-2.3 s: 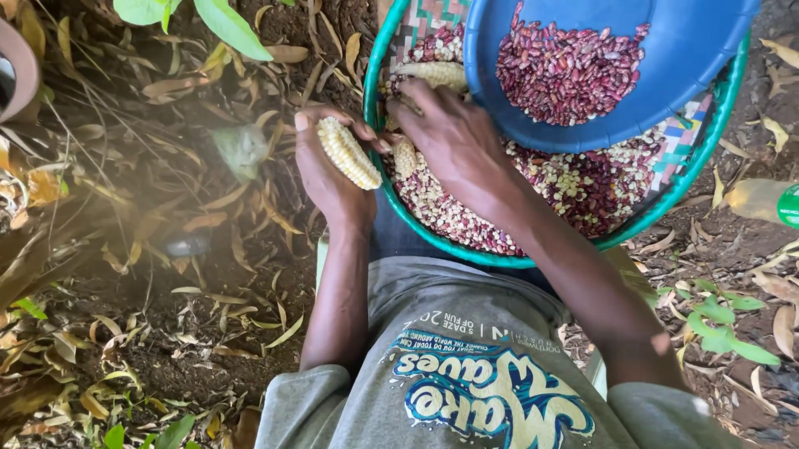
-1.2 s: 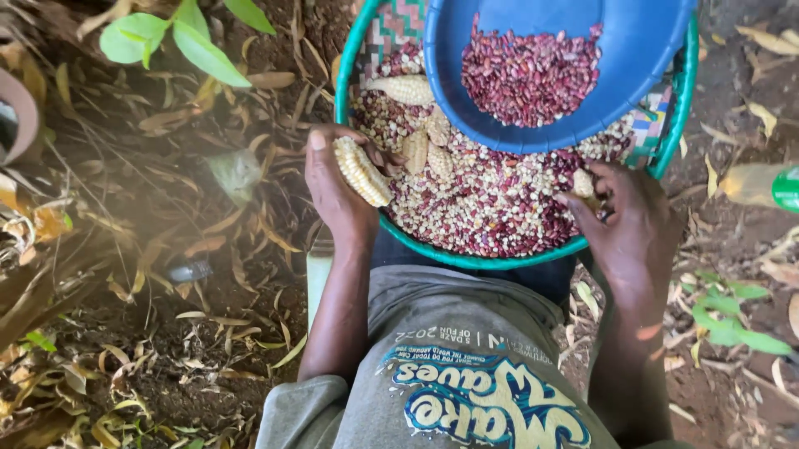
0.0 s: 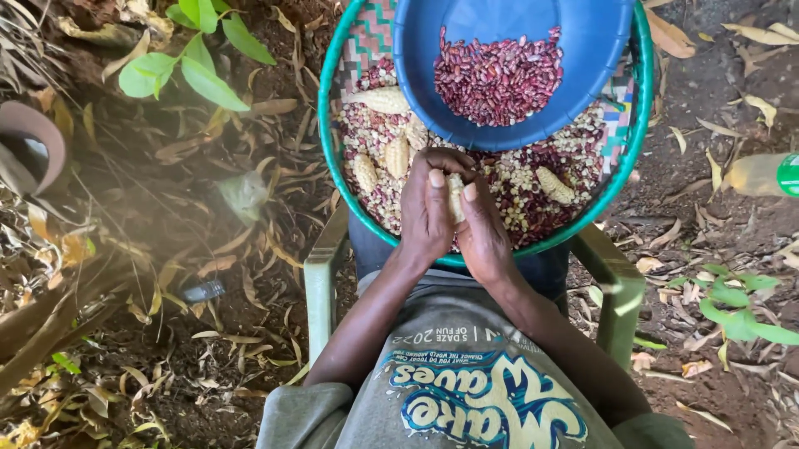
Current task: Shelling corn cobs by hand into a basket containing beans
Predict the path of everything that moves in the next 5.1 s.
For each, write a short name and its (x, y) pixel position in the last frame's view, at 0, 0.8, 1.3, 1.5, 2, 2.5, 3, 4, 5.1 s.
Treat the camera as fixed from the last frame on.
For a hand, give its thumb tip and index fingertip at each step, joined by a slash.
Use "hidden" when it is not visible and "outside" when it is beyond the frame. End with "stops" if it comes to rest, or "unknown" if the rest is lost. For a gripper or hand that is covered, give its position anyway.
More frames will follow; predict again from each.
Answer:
left hand: (432, 177)/(464, 170) (445, 165)/(474, 177) (431, 160)/(461, 166) (426, 158)/(456, 164) (457, 180)/(464, 176) (438, 171)/(461, 176) (445, 184)/(462, 188) (428, 169)/(457, 176) (424, 166)/(450, 172)
right hand: (472, 189)/(449, 167) (484, 184)/(457, 162) (473, 177)/(445, 150) (469, 186)/(445, 156) (473, 185)/(449, 185) (483, 179)/(447, 159) (467, 185)/(449, 162) (475, 183)/(440, 162) (472, 181)/(444, 172)

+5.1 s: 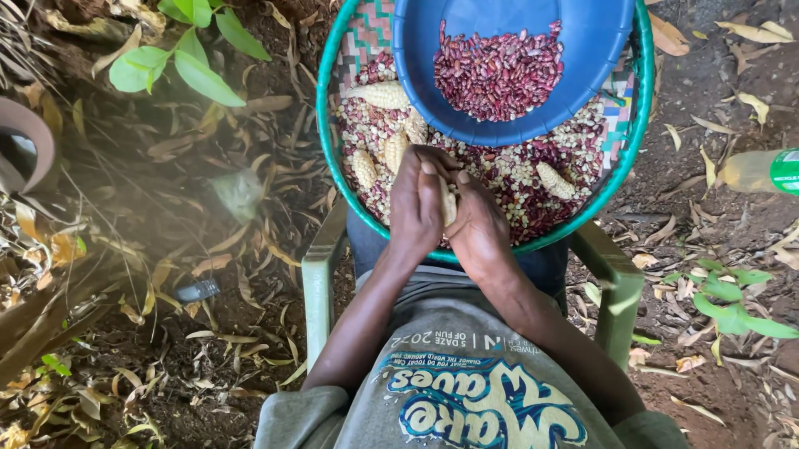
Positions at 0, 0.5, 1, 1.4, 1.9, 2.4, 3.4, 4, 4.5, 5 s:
large pale corn cob with kernels: (447, 202) (441, 187) (431, 200) (445, 208) (428, 199) (434, 203) (373, 186) (340, 183) (371, 184) (385, 185)
short shelled corn cob piece: (417, 156) (417, 156) (417, 156) (417, 156) (417, 156) (417, 156) (417, 156) (407, 160) (572, 161) (569, 156)
left hand: (424, 163)/(450, 168) (431, 170)/(445, 177) (401, 158)/(436, 170) (418, 167)/(446, 179) (398, 157)/(429, 170) (405, 156)/(434, 171) (340, 145)/(364, 155) (303, 146)/(327, 154) (348, 146)/(364, 156) (355, 142)/(382, 155)
right hand: (471, 177)/(444, 169) (463, 179)/(446, 180) (455, 191)/(437, 164) (457, 183)/(456, 168) (448, 199)/(427, 182) (453, 191)/(430, 197) (478, 192)/(461, 177) (411, 174)/(410, 152) (577, 175)/(593, 157) (531, 186)/(524, 172)

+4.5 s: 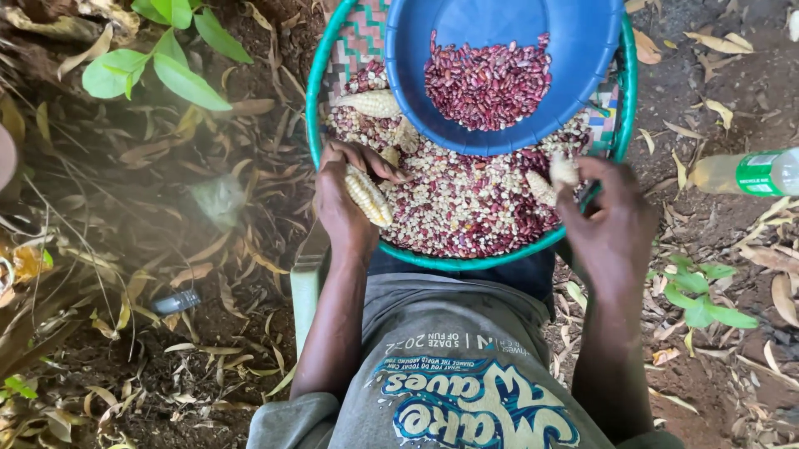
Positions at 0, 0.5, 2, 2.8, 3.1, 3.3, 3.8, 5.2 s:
large pale corn cob with kernels: (367, 197) (382, 198) (412, 194) (409, 193) (415, 197) (409, 196) (412, 196) (422, 197)
left hand: (343, 159)/(360, 168) (350, 155)/(378, 168) (380, 158)/(408, 164) (371, 169)/(395, 170) (378, 170)/(401, 172) (376, 172)/(397, 173) (376, 164)/(396, 171) (390, 159)/(428, 171)
right hand: (567, 184)/(583, 167) (524, 196)/(518, 183) (446, 208)/(424, 203) (440, 200)/(418, 202) (450, 195)/(418, 194) (446, 201)/(414, 204) (450, 201)/(420, 201) (443, 207)/(417, 198)

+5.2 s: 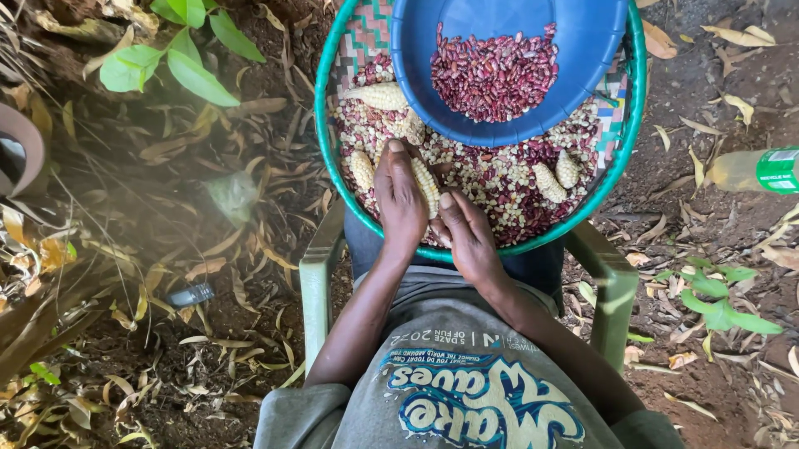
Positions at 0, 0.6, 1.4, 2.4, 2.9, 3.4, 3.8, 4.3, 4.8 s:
large pale corn cob with kernels: (426, 188) (428, 190) (436, 199) (439, 201) (429, 198) (366, 183) (364, 183) (340, 181) (342, 182)
left hand: (393, 147)/(431, 161) (399, 146)/(436, 165) (411, 149)/(448, 165) (416, 153)/(457, 169) (400, 153)/(445, 171) (325, 141)/(373, 153) (322, 140)/(369, 153) (294, 142)/(342, 153) (297, 146)/(343, 154)
right hand: (448, 200)/(422, 191) (448, 203)/(431, 199) (454, 203)/(437, 208) (452, 201)/(437, 201) (450, 197)/(433, 197) (478, 198)/(453, 180) (483, 239)/(466, 229) (462, 209)/(431, 191) (406, 215)/(401, 211)

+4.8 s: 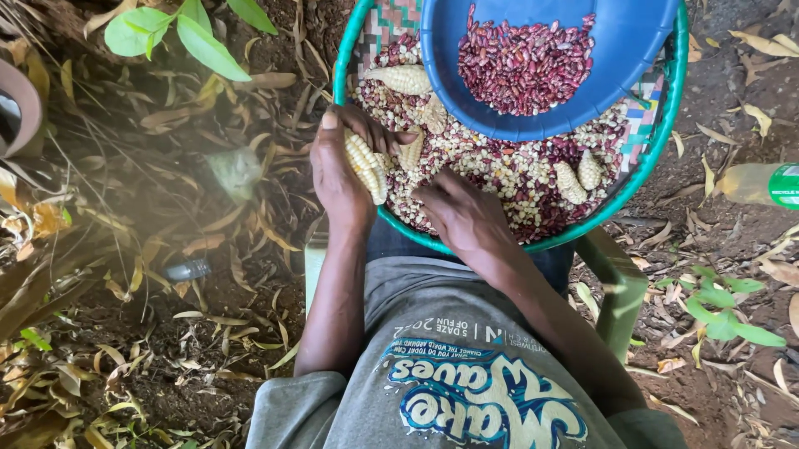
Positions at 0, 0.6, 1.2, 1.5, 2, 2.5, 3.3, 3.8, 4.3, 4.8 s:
large pale corn cob with kernels: (366, 167) (359, 166) (354, 170) (364, 172) (381, 172) (450, 185) hidden hidden (472, 174) (473, 196)
left hand: (321, 125)/(369, 137) (313, 121)/(363, 136) (309, 125)/(356, 143) (318, 125)/(369, 140) (340, 127)/(389, 144) (425, 137)/(465, 160) (480, 166)/(482, 162) (494, 177)/(488, 172) (500, 165)/(492, 165) (474, 153)/(490, 159)
right hand: (423, 205)/(419, 200) (450, 192)/(445, 183) (457, 217)/(428, 196) (490, 218)/(475, 212) (487, 213)/(469, 207) (483, 177)/(460, 172) (488, 173)/(465, 159) (495, 173)/(470, 168) (492, 167)/(475, 153) (487, 182)/(475, 143)

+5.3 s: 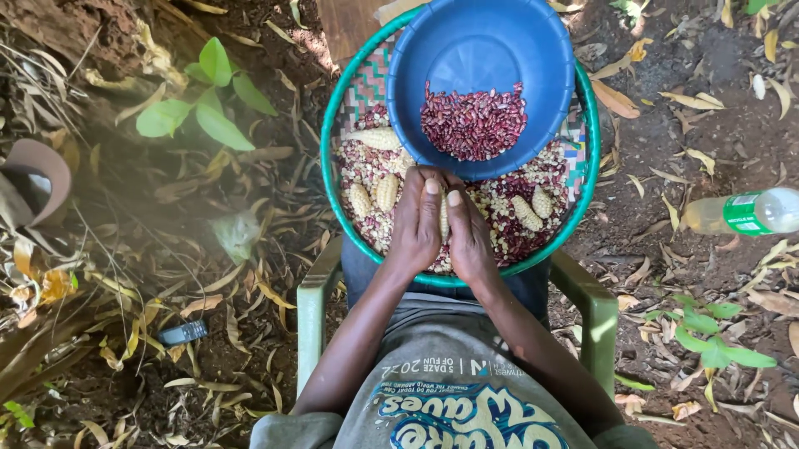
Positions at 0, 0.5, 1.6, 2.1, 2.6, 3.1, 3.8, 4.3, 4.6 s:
left hand: (427, 182)/(450, 184) (432, 185)/(452, 187) (424, 184)/(440, 187) (417, 176)/(446, 181) (444, 198)/(453, 200) (433, 192)/(448, 196) (416, 182)/(449, 183) (426, 194)/(442, 191) (434, 195)/(445, 196)
right hand: (451, 189)/(447, 163) (462, 207)/(440, 210) (447, 196)/(431, 181) (451, 196)/(439, 169) (462, 201)/(453, 181) (458, 204)/(430, 174) (461, 204)/(426, 178) (456, 200)/(436, 177) (459, 198)/(436, 178)

